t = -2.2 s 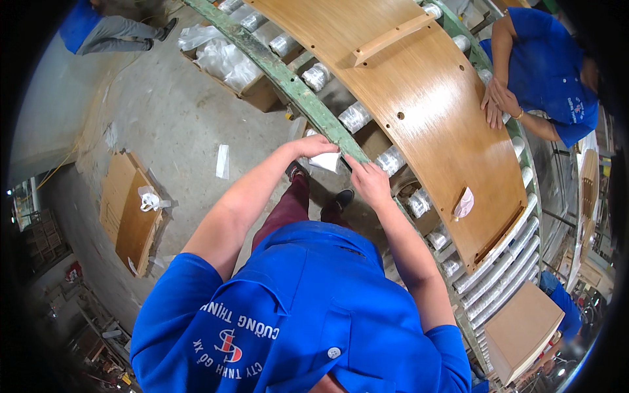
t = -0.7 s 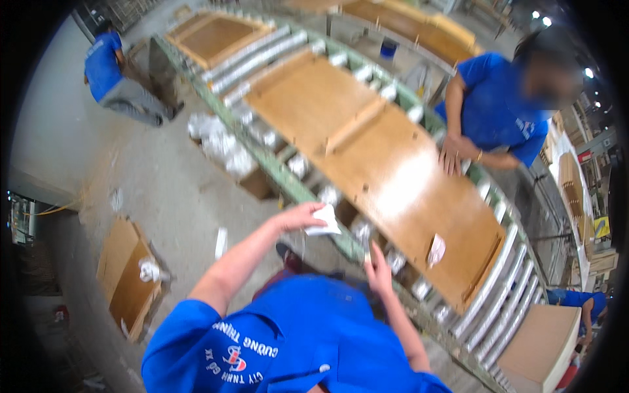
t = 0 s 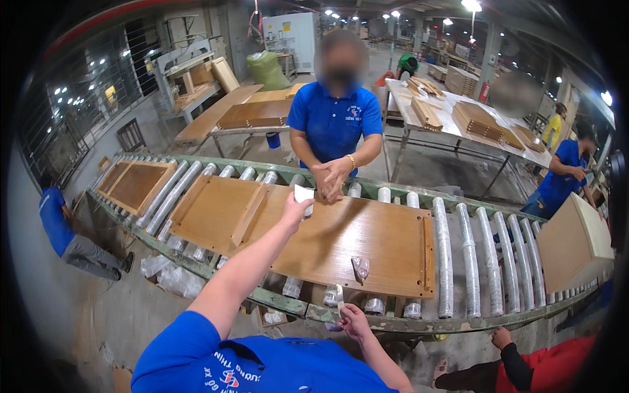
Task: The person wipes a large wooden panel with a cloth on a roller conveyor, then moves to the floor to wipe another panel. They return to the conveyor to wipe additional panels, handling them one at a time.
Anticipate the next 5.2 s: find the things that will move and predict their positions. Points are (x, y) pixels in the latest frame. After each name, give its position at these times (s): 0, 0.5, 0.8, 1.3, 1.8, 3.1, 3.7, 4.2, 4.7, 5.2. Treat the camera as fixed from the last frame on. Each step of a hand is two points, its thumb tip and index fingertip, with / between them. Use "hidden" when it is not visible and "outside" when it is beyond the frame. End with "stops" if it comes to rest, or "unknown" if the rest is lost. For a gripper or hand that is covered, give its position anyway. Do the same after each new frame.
white folded cloth: (305, 198) (308, 179) (351, 155) hidden hidden hidden hidden hidden hidden hidden
small pale strip: (340, 300) (346, 309) (322, 314) (272, 317) hidden hidden hidden hidden hidden hidden
crumpled pink rag: (361, 268) (361, 268) (361, 268) (361, 268) (361, 268) (361, 268) (361, 268) (361, 264) (377, 261) (376, 259)
left hand: (314, 200)/(306, 194) (315, 187)/(295, 172) (279, 238)/(279, 234) outside (195, 371)/(198, 374) (310, 315)/(310, 313) (296, 248)/(293, 238) (296, 254)/(292, 242) stops
right hand: (342, 307)/(341, 305) (345, 314)/(344, 315) (322, 317)/(320, 315) (267, 318)/(267, 318) (273, 317)/(272, 315) unknown

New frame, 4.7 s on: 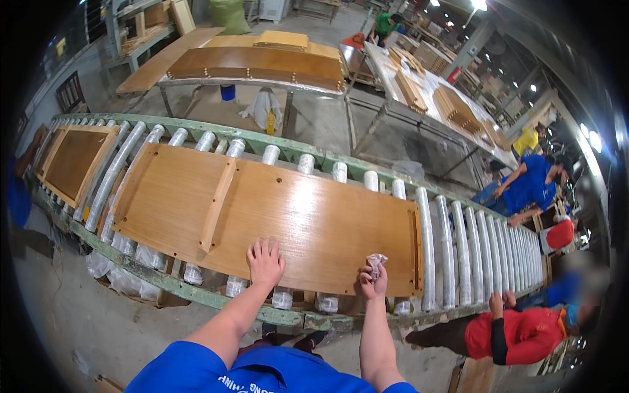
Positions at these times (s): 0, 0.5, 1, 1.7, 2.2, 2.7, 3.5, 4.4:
crumpled pink rag: (375, 264) (373, 261) (371, 259) (367, 257) (367, 257) (367, 257) (362, 255) (360, 255)
right hand: (380, 260)/(374, 255) (375, 260)/(373, 254) (368, 257)/(371, 254) (363, 255)/(367, 252) (364, 255)/(365, 252) (366, 254)/(367, 251) (356, 255)/(360, 252) (354, 255)/(358, 252)

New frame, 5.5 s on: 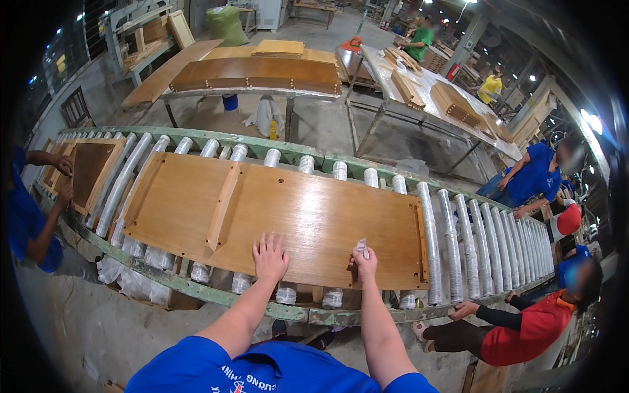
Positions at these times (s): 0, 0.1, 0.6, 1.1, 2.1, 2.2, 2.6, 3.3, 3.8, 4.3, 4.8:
crumpled pink rag: (361, 249) (362, 247) (361, 248) (362, 248) (363, 249) (363, 249) (363, 249) (358, 252) (366, 261) (419, 292) (369, 172)
right hand: (356, 250)/(360, 246) (355, 250)/(359, 246) (355, 250)/(359, 247) (356, 250)/(360, 247) (356, 248)/(360, 246) (358, 248)/(362, 246) (357, 250)/(361, 247) (351, 248)/(357, 244) (363, 257)/(363, 254) (432, 289)/(422, 284) (383, 163)/(367, 164)

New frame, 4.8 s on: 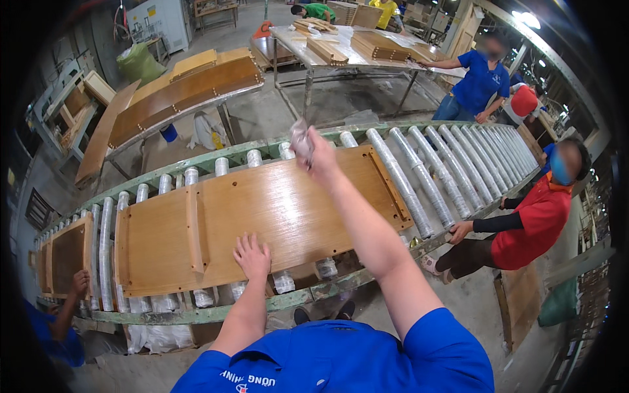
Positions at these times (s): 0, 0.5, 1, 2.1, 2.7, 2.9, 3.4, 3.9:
crumpled pink rag: (301, 141) (416, 55) (433, 145) (362, 215) (353, 214) (351, 215) (351, 214) (344, 213)
right hand: (311, 128)/(296, 134) (432, 41)/(407, 44) (444, 138)/(433, 126) (373, 206)/(362, 209) (358, 207)/(353, 210) (357, 207)/(352, 211) (357, 208)/(352, 212) (348, 205)/(344, 209)

